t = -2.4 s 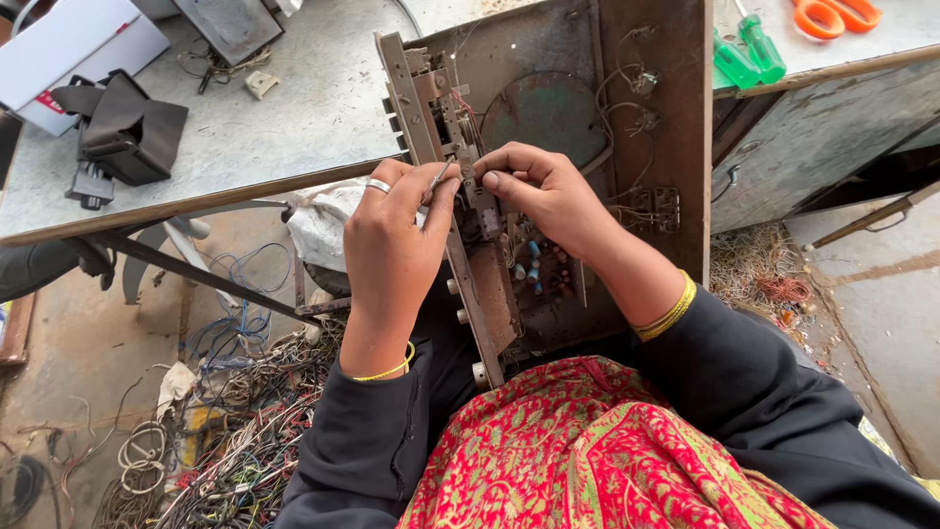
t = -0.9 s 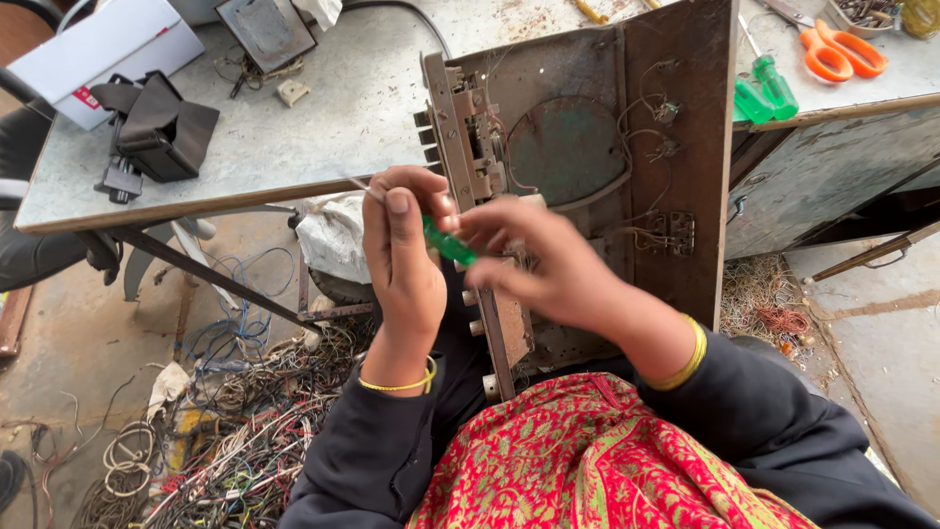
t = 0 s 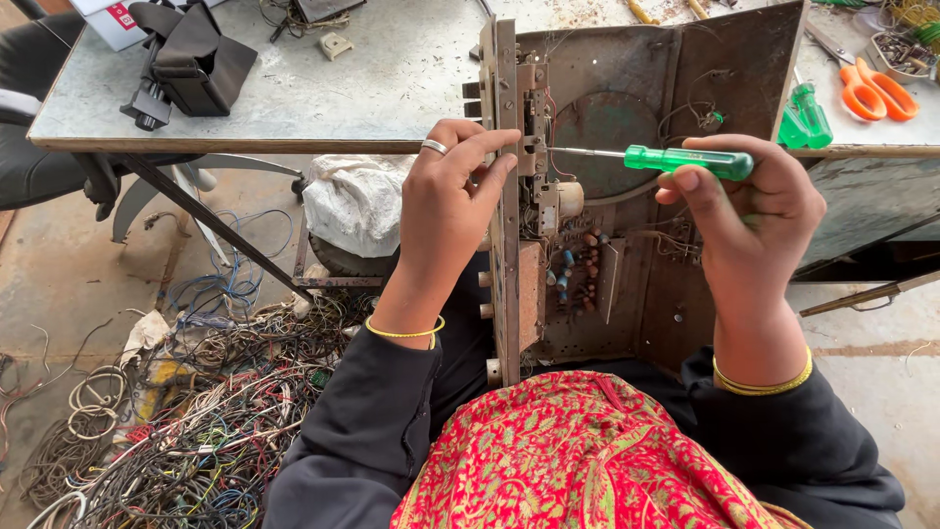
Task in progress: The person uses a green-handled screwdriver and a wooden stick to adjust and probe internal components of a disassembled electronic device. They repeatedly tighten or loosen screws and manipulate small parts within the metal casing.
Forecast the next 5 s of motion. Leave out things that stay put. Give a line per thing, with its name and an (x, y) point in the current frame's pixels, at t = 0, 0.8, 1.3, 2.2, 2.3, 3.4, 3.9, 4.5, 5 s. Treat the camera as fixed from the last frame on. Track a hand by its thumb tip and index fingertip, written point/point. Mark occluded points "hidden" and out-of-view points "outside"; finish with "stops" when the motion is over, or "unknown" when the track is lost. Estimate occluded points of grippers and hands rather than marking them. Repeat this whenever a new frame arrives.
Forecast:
small green-handled screwdriver: (661, 159) (641, 145) (634, 145) (578, 146) (581, 138) (604, 141) (615, 133) stops
open metal device casing: (624, 206) (630, 208) (630, 210) (633, 197) (634, 195) (641, 192) (643, 188) stops
left hand: (514, 158)/(514, 133) (517, 157)/(518, 135) (516, 155)/(518, 132) (518, 158)/(519, 124) (537, 168)/(538, 118) (554, 163)/(560, 128) (563, 156)/(568, 119) (566, 154)/(581, 114) (572, 155)/(581, 116)
right hand: (687, 166)/(698, 153) (650, 148)/(675, 137) (639, 152)/(666, 138) (556, 158)/(578, 110) (558, 152)/(581, 110) (576, 157)/(592, 109) (578, 147)/(610, 91) (576, 145)/(616, 106) (581, 146)/(617, 106)

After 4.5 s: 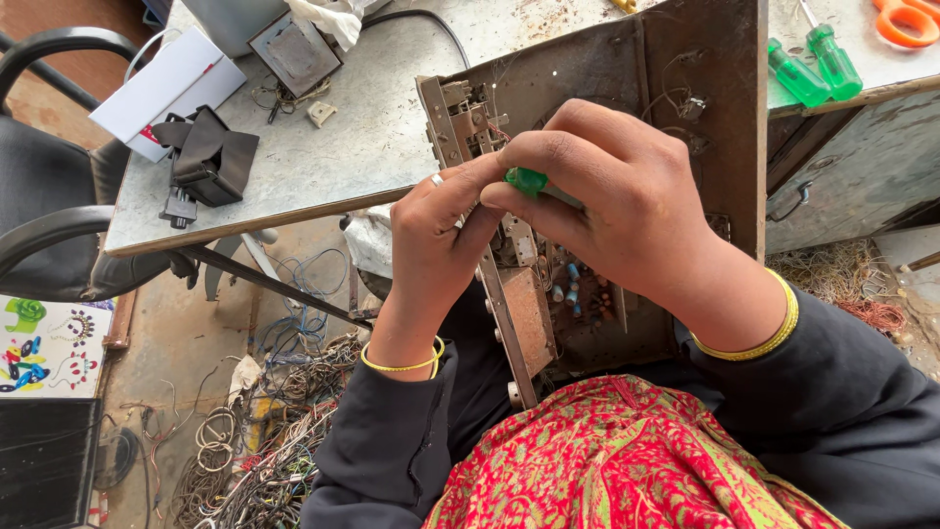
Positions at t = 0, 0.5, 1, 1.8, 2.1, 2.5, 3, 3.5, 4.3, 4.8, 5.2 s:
small green-handled screwdriver: (524, 181) (526, 181) (510, 197) (506, 204) (518, 222) (508, 172) (511, 178) (517, 177) (520, 187) stops
left hand: (508, 191)/(509, 152) (512, 193)/(509, 154) (500, 199)/(483, 167) (494, 202)/(485, 170) (492, 204)/(482, 174) (503, 184)/(479, 172) (500, 190)/(491, 156) (498, 189)/(491, 158) (497, 191)/(497, 162) stops
right hand: (491, 196)/(516, 153) (495, 196)/(515, 154) (495, 215)/(477, 163) (499, 224)/(479, 182) (536, 232)/(483, 206) (496, 199)/(477, 147) (512, 202)/(466, 141) (512, 201)/(475, 142) (513, 208)/(483, 153) (516, 211)/(486, 159) (514, 214)/(489, 161)

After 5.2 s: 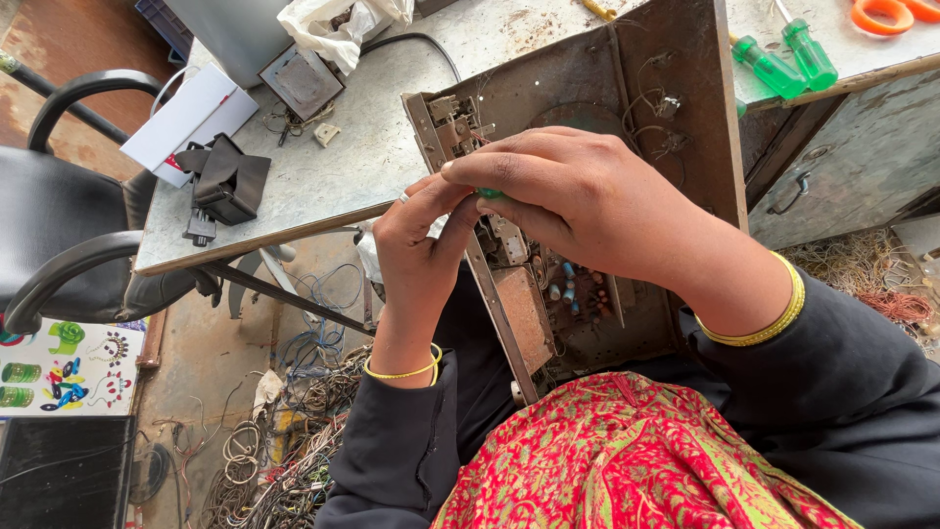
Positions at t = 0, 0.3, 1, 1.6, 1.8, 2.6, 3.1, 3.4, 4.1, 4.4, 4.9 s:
right hand: (483, 215)/(455, 169) (485, 216)/(456, 172) (489, 227)/(461, 187) (489, 222)/(461, 182) (488, 220)/(461, 180) (490, 215)/(463, 176) (492, 204)/(470, 165) stops

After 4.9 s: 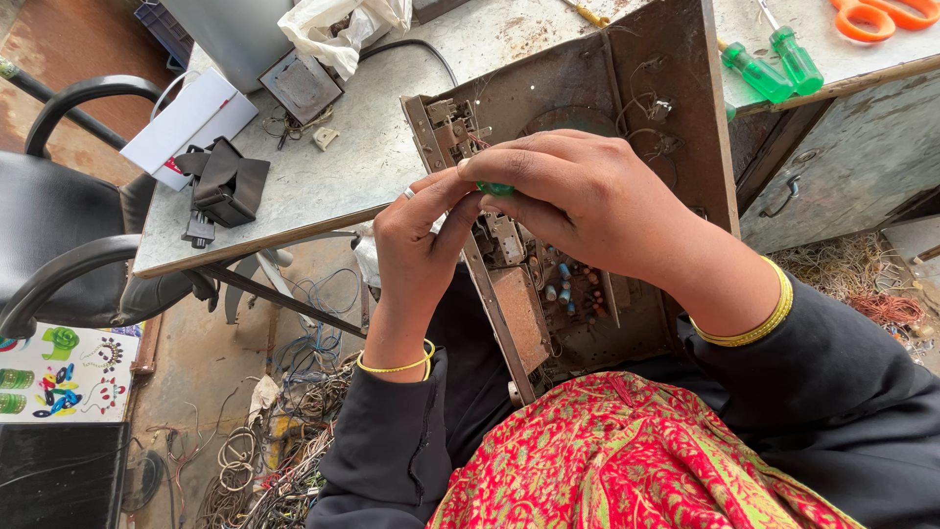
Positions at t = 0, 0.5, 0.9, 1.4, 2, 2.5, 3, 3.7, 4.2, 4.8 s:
small green-handled screwdriver: (495, 188) (495, 190) (494, 185) (493, 178) (492, 171) hidden hidden (622, 236) (887, 16) (763, 17)
open metal device casing: (580, 206) (581, 208) (577, 189) (574, 191) (557, 223) (572, 213) (583, 169) (571, 196) stops
left hand: (479, 197)/(479, 168) (479, 197)/(478, 167) (462, 212)/(453, 195) (492, 223)/(483, 192) (481, 197)/(478, 173) (487, 206)/(478, 172) (495, 230)/(480, 197) (517, 251)/(512, 237) (491, 232)/(489, 224) (490, 234)/(487, 223)
right hand: (491, 207)/(469, 166) (490, 209)/(468, 169) (415, 261)/(410, 232) (393, 271)/(399, 263) (447, 188)/(502, 165) (473, 221)/(475, 196) (491, 261)/(479, 226) (639, 245)/(639, 220) (881, 10)/(896, 2) (774, 60)/(807, 45)

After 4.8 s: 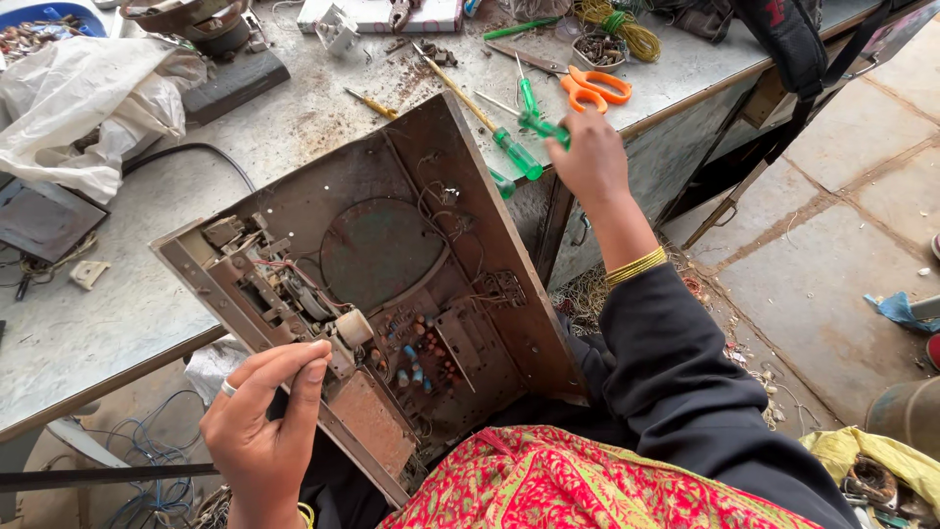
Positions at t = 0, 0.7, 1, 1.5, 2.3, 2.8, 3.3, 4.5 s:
large green-handled screwdriver: (540, 126) (502, 255) (392, 338) (308, 355) (209, 426) (179, 422) (196, 443) (245, 412)
open metal device casing: (389, 294) (389, 294) (402, 322) (407, 320) (404, 325) (401, 304) stops
left hand: (319, 360)/(313, 349) (299, 347)/(259, 318) (260, 357)/(232, 324) (268, 360)/(248, 325) (262, 366)/(226, 328) (251, 408)/(188, 342) (281, 412)/(237, 386) (296, 409)/(217, 401)
right hand: (543, 136)/(563, 122) (547, 245)/(564, 214) (463, 301)/(484, 254) (385, 309)/(411, 260) (283, 368)/(320, 305) (252, 376)/(244, 327) (264, 417)/(249, 358) (239, 425)/(222, 366)

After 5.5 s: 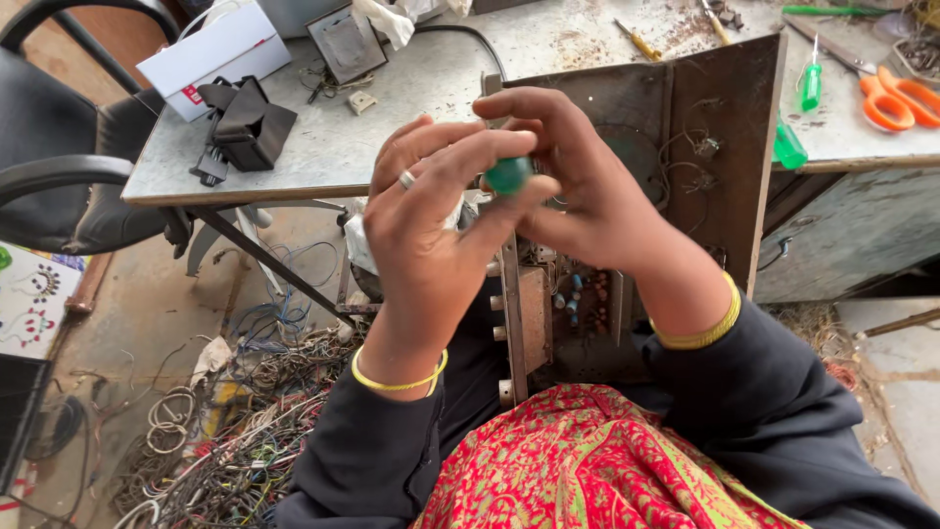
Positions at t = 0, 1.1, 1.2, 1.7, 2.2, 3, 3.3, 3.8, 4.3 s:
large green-handled screwdriver: (507, 175) (533, 279) (581, 305) (621, 361) (641, 269) (787, 115) (830, 132) stops
left hand: (553, 187)/(521, 143) (573, 327)/(520, 307) (634, 374)/(612, 380) (616, 317)/(619, 279) (447, 228)/(448, 223) (515, 173)/(504, 125) (520, 150)/(523, 119) (525, 143)/(527, 117) (527, 132)/(523, 125)
right hand: (501, 207)/(495, 123) (591, 246)/(548, 236) (606, 244)/(551, 237) (618, 330)/(588, 346) (652, 308)/(645, 275) (742, 85)/(738, 77) (550, 137)/(534, 122) (537, 136)/(528, 124) (533, 146)/(522, 126)

